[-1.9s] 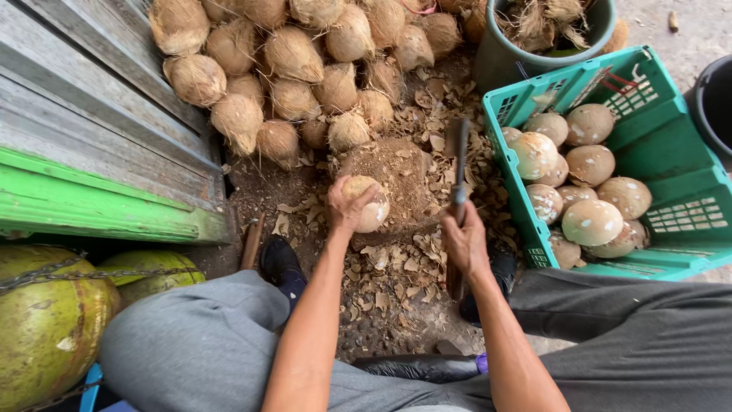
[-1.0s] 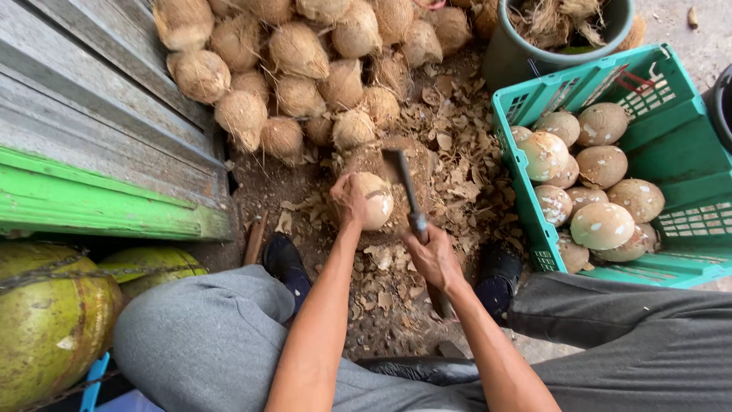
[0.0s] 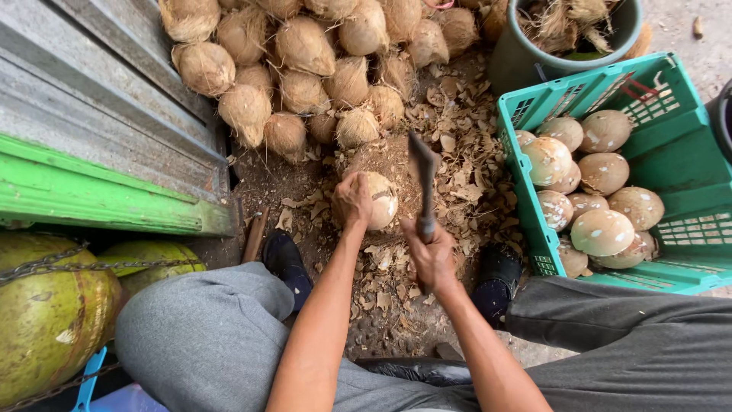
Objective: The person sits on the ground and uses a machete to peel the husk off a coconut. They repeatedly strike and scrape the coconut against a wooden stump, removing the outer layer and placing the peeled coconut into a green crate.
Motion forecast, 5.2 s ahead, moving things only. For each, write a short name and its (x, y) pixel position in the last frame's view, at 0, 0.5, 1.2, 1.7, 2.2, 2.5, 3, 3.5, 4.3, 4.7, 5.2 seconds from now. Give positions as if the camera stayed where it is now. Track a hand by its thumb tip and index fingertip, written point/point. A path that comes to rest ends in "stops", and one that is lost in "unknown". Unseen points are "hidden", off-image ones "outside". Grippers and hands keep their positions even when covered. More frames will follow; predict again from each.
machete with wooden handle: (426, 220) (413, 223) (423, 219) (424, 224) (415, 228) (415, 229) (427, 216) (422, 227) (412, 230) (422, 229) (424, 227)
left hand: (359, 174)/(358, 173) (362, 172)/(365, 180) (359, 173)/(356, 179) (364, 173)/(362, 180) (360, 175)/(355, 181) (363, 176)/(360, 186) (360, 181)/(356, 185) (371, 182)/(353, 185) (356, 177)/(350, 201) (364, 178)/(354, 192) (369, 180)/(361, 187)
right hand: (406, 223)/(412, 240) (398, 225)/(411, 243) (410, 226)/(421, 244) (404, 231)/(415, 249) (400, 237)/(407, 251) (401, 234)/(406, 250) (406, 229)/(413, 244) (408, 235)/(413, 245) (402, 236)/(412, 254) (410, 245)/(427, 256) (412, 242)/(422, 252)

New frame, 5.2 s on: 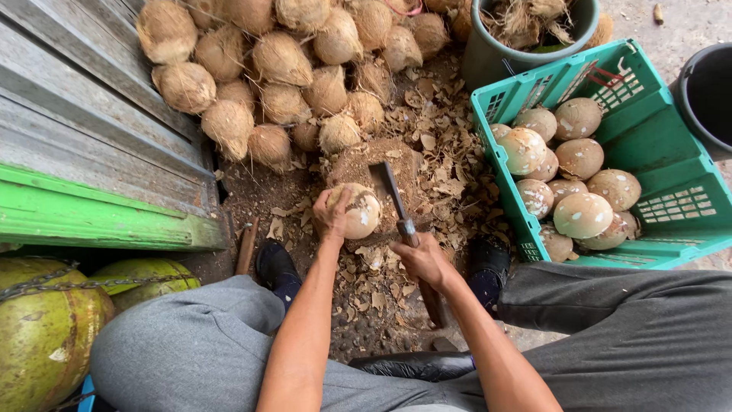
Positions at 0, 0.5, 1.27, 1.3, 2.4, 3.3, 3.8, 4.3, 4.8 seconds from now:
machete with wooden handle: (406, 229) (399, 235) (433, 220) (437, 217) (410, 222) (398, 223) (401, 223) (395, 227) (408, 231)
left hand: (350, 187)/(344, 195) (350, 186)/(330, 189) (331, 188)/(335, 197) (330, 187)/(336, 195) (341, 176)/(350, 195) (347, 176)/(343, 183) (343, 178)/(348, 196) (346, 180)/(352, 196) (350, 177)/(349, 188)
right hand: (396, 244)/(406, 254) (385, 252)/(394, 263) (420, 231)/(431, 244) (426, 225)/(436, 239) (395, 233)/(400, 241) (387, 229)/(395, 244) (388, 232)/(399, 247) (385, 235)/(400, 252) (394, 235)/(405, 248)

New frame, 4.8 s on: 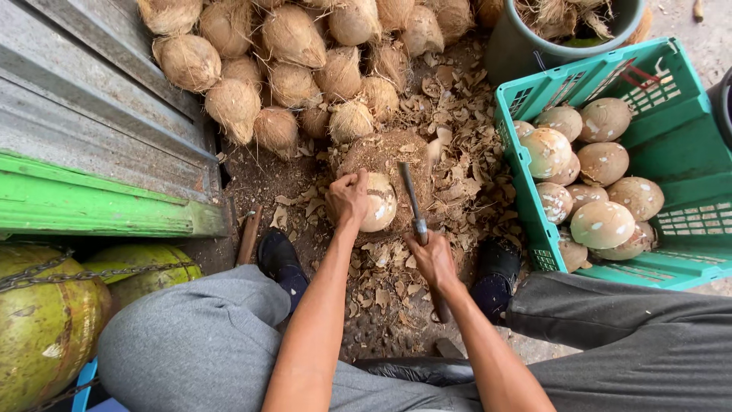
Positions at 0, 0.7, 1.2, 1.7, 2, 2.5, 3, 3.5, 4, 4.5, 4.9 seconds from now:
machete with wooden handle: (420, 227) (408, 224) (412, 234) (414, 231) (413, 223) (413, 223) (409, 226) (425, 220) (404, 226) (407, 229) (409, 222)
right hand: (405, 230)/(415, 245) (398, 231)/(405, 247) (401, 241)/(407, 253) (398, 237)/(401, 248) (400, 228)/(400, 245) (402, 235)/(406, 249) (399, 237)/(408, 254) (402, 227)/(413, 247) (394, 232)/(406, 246) stops

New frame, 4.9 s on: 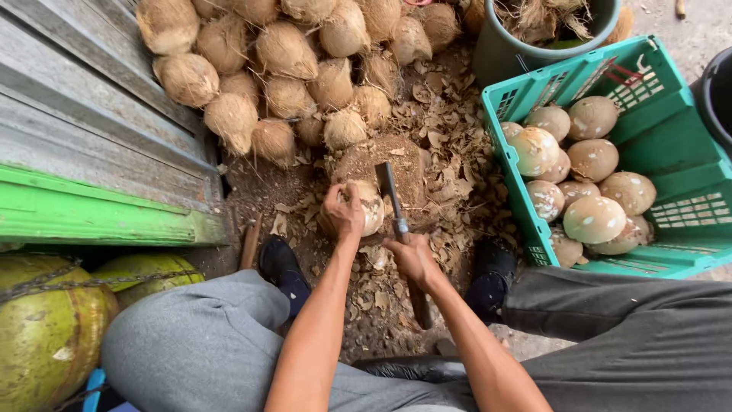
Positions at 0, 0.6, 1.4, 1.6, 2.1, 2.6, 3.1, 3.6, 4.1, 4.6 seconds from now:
machete with wooden handle: (400, 228) (392, 229) (399, 230) (413, 218) (404, 224) (400, 222) (395, 232) (406, 225) (399, 227) (398, 224)
left hand: (348, 185)/(348, 196) (347, 185)/(344, 193) (347, 185)/(343, 192) (347, 187)/(339, 192) (375, 196)/(346, 173) (349, 185)/(337, 188) (352, 189)/(338, 185) (354, 190)/(338, 186) (340, 182)/(342, 186) (343, 181)/(350, 190)

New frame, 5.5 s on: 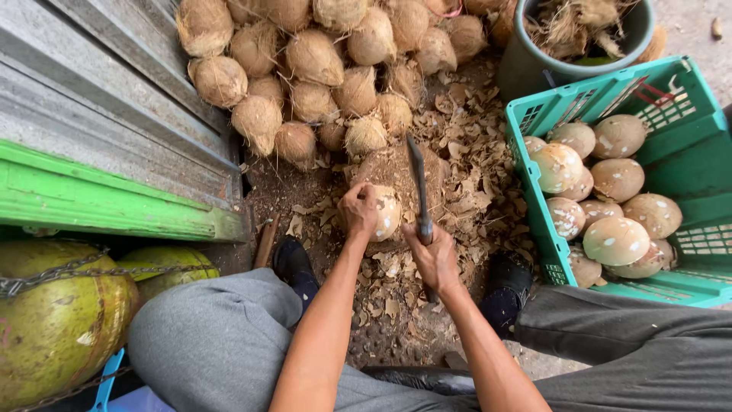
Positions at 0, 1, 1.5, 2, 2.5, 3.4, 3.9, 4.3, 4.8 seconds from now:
machete with wooden handle: (424, 222) (415, 237) (412, 233) (436, 219) (421, 231) (420, 226) (437, 218) (432, 222) (430, 225)
left hand: (367, 181)/(370, 188) (370, 189)/(369, 188) (380, 192)/(364, 190) (375, 196)/(362, 190) (384, 195)/(361, 190) (377, 184)/(365, 197) (381, 188)/(366, 191) stops
right hand: (406, 228)/(417, 247) (402, 248)/(411, 258) (400, 241)/(405, 255) (413, 234)/(422, 251) (408, 245)/(418, 255) (411, 239)/(418, 251) (417, 228)/(424, 244) (419, 234)/(428, 248) (419, 243)/(427, 252)

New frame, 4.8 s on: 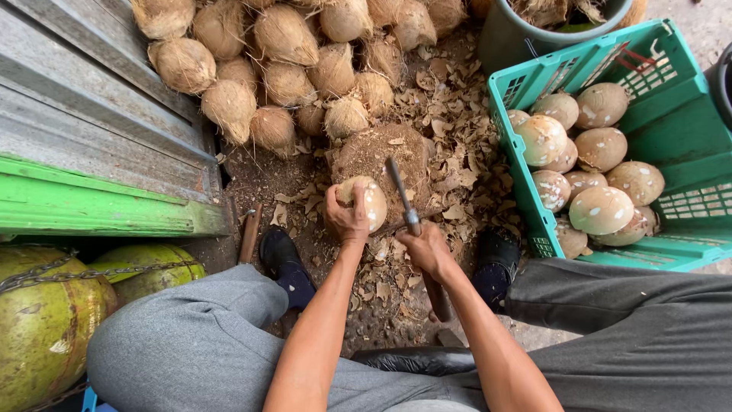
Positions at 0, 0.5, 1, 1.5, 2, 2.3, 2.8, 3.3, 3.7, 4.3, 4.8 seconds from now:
machete with wooden handle: (411, 219) (405, 224) (397, 232) (402, 229) (400, 227) (410, 218) (405, 223) (405, 228) (402, 222) (432, 206) (406, 224)
left hand: (357, 186)/(344, 188) (355, 188)/(339, 186) (352, 190)/(342, 189) (355, 193)/(346, 190) (356, 194)/(345, 189) (354, 192)/(338, 184) (355, 195)/(339, 188) (350, 195)/(340, 192) (343, 185)/(319, 194) (344, 178)/(341, 181) (344, 174)/(348, 189)
right hand: (401, 238)/(409, 247) (387, 242)/(396, 252) (389, 244)/(396, 250) (391, 242)/(397, 250) (390, 242)/(395, 250) (395, 230)/(404, 242) (394, 239)/(396, 248) (392, 245)/(401, 253) (390, 238)/(397, 245) (418, 219)/(425, 225) (394, 233)/(406, 248)

